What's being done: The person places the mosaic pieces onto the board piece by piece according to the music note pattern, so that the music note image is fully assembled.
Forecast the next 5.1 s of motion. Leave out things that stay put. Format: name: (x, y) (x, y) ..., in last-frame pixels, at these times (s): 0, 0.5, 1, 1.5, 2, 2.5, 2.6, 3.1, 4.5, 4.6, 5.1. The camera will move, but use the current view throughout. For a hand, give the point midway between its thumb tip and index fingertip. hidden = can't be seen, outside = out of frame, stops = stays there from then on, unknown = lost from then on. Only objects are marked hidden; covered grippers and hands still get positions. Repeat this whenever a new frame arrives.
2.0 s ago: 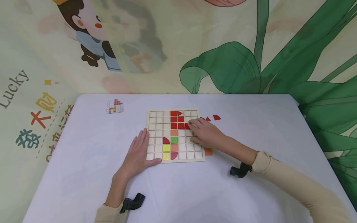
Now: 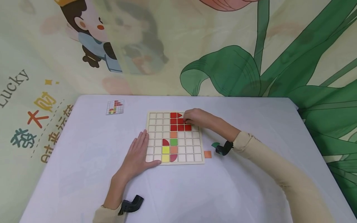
green quarter-circle tile: (215, 145) (215, 145) (215, 145) (215, 145) (215, 145) (215, 145) (215, 145) (215, 145) (159, 150) (158, 152) (155, 157)
right hand: (184, 124) (185, 124) (191, 133) (212, 153) (213, 159) (212, 156) (213, 153) (215, 150) (156, 153) (155, 154) (152, 159)

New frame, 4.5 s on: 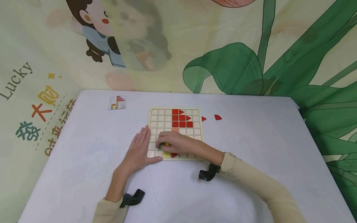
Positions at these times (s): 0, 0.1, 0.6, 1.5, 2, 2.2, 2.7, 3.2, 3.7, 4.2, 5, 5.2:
green quarter-circle tile: (161, 146) (160, 147) (157, 152) (159, 153) stops
orange square tile: (209, 151) (209, 151) (209, 151) (209, 151) (209, 151) (209, 151) (209, 151) (209, 151) (209, 151) (209, 151) (207, 144) (188, 147)
right hand: (158, 149) (157, 150) (154, 154) (155, 157) (155, 158) (157, 159) (158, 159) (161, 159) (188, 158) (211, 151) (205, 147) (187, 150)

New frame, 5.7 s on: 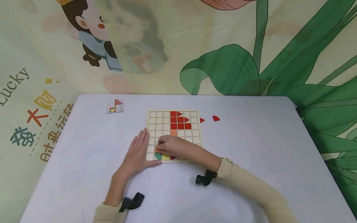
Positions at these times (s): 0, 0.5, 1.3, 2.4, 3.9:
red quarter-circle tile: (216, 118) (216, 118) (216, 118) (216, 118) (158, 141)
right hand: (158, 152) (156, 152) (156, 154) (215, 120) (157, 144)

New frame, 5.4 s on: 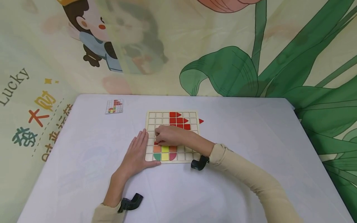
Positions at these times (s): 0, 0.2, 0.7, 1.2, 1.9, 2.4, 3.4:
red triangle tile: (201, 121) (201, 121) (201, 121) (201, 121) (201, 121) (201, 123) (192, 127)
right hand: (156, 146) (158, 147) (179, 147) (203, 141) (201, 125) (199, 126) (192, 130)

